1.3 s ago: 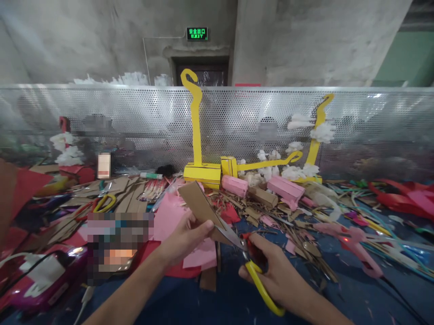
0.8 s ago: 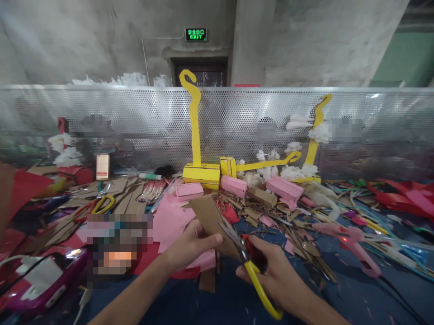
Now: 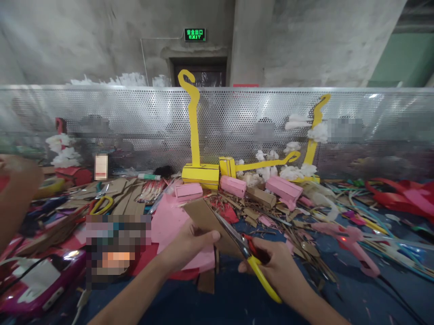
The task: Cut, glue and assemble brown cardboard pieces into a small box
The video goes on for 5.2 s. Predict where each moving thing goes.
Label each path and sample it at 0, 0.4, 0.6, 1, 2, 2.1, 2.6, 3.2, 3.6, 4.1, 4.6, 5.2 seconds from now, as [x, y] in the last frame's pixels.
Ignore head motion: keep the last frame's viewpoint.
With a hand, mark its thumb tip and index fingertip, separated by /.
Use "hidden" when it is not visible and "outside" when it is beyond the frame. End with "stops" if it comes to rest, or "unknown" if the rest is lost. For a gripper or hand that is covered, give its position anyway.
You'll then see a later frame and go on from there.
scissors with yellow and red handles: [247, 251] [247, 250] [244, 255] [242, 259] [245, 255] [246, 254] [243, 258] [247, 257] [255, 242] [261, 237] [274, 228] [265, 234]
brown cardboard strip: [212, 227] [207, 225] [206, 224] [214, 234] [213, 234] [214, 234] [215, 236] [218, 241] [217, 240] [199, 243] [214, 249] [223, 221]
left hand: [220, 235]/[224, 225] [211, 226]/[218, 215] [212, 227]/[217, 219] [221, 241]/[223, 231] [220, 240]/[221, 231] [220, 239]/[223, 229] [220, 242]/[220, 232] [224, 249]/[223, 238] [220, 238]/[223, 227] [211, 226]/[220, 207] [220, 227]/[236, 234] [234, 248]/[231, 240]
right hand: [236, 265]/[254, 265] [237, 264]/[251, 256] [235, 269]/[245, 258] [234, 280]/[252, 269] [235, 270]/[248, 272] [236, 267]/[248, 268] [236, 277]/[251, 268] [236, 269]/[257, 269] [247, 249]/[249, 242] [246, 242]/[249, 231] [248, 235]/[252, 235] [244, 246]/[249, 240]

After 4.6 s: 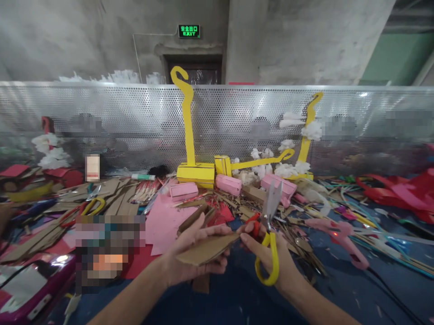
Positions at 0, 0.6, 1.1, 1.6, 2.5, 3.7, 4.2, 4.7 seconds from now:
scissors with yellow and red handles: [267, 226] [259, 232] [242, 237] [235, 247] [235, 247] [234, 246] [236, 245] [240, 242]
brown cardboard strip: [208, 248] [218, 221] [186, 195] stops
left hand: [214, 227]/[230, 233] [229, 247]/[226, 239] [195, 206]/[196, 196] [197, 209]/[200, 204] stops
right hand: [242, 233]/[246, 233] [238, 245]/[244, 238] [233, 257]/[237, 244] [234, 272]/[245, 264] [238, 269]/[249, 264] [235, 271]/[250, 268] [237, 269]/[250, 267] [234, 260]/[243, 251]

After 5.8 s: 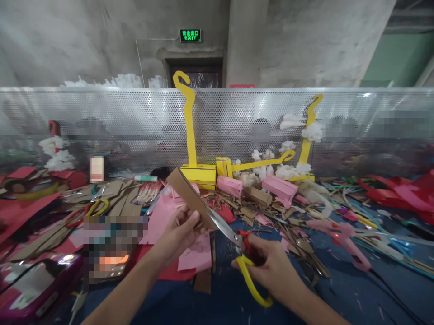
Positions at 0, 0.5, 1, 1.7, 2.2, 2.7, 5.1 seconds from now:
scissors with yellow and red handles: [241, 246] [240, 245] [242, 248] [244, 248] [243, 250] [245, 251] [275, 219]
brown cardboard strip: [192, 199] [192, 198] [202, 208] [202, 209] [207, 216] [208, 218] [232, 243]
left hand: [200, 212]/[205, 205] [201, 211]/[205, 206] [208, 221]/[211, 215] [208, 223]/[211, 216] [214, 231]/[217, 225] [214, 232]/[217, 225] [228, 255]/[226, 241]
right hand: [235, 265]/[252, 263] [233, 262]/[250, 260] [232, 264]/[252, 261] [232, 261]/[251, 260] [230, 268]/[250, 260] [231, 264]/[248, 265] [259, 219]/[254, 227]

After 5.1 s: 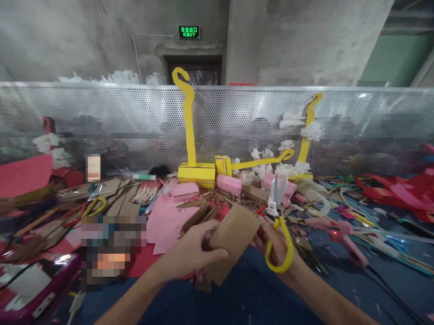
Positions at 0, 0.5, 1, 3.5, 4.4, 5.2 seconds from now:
scissors with yellow and red handles: [275, 217] [266, 221] [266, 220] [252, 221] [228, 240] [231, 242]
brown cardboard strip: [232, 241] [219, 225] [224, 232] [183, 200] [195, 202] [200, 209]
left hand: [228, 254]/[226, 239] [210, 217]/[209, 215] [214, 223]/[222, 216] [193, 203]/[189, 201] [203, 209]/[207, 210] [206, 218]/[213, 224]
right hand: [258, 217]/[254, 225] [245, 227]/[247, 227] [246, 226]/[245, 225] [250, 230]/[240, 230] [237, 276]/[226, 258] [240, 282]/[232, 268]

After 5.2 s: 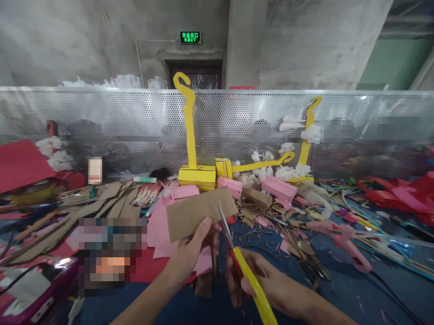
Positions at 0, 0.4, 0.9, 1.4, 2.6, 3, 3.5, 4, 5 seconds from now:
scissors with yellow and red handles: [232, 246] [236, 248] [236, 250] hidden hidden [244, 252] [243, 252] [241, 250] [242, 246]
brown cardboard strip: [201, 212] [203, 214] [203, 215] [207, 215] [206, 215] [208, 219] [209, 218] [208, 217] [203, 220]
left hand: [207, 221]/[214, 227] [212, 222]/[220, 233] [210, 223]/[218, 232] [213, 221]/[212, 247] [208, 219]/[208, 248] [213, 227]/[211, 254] [213, 226]/[208, 254] stops
right hand: [242, 288]/[233, 273] [242, 286]/[233, 274] [231, 282]/[235, 277] unknown

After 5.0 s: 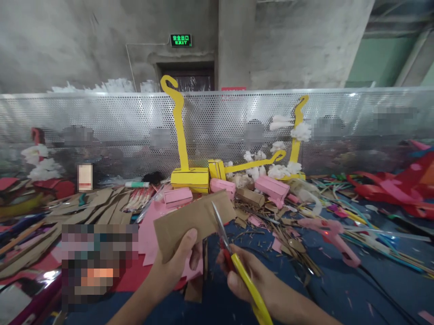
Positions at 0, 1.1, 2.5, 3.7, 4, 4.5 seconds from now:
scissors with yellow and red handles: [229, 248] [231, 247] [236, 234] [244, 211] [238, 229] [239, 255]
brown cardboard strip: [194, 223] [201, 225] hidden [218, 252] [218, 252] [224, 245]
small brown cardboard piece: hidden hidden hidden [208, 194] [199, 212] hidden
right hand: [228, 278]/[222, 263] [216, 285]/[216, 264] [227, 246]/[237, 234] [248, 229]/[250, 217] [247, 243]/[242, 224] [230, 236]/[234, 245]

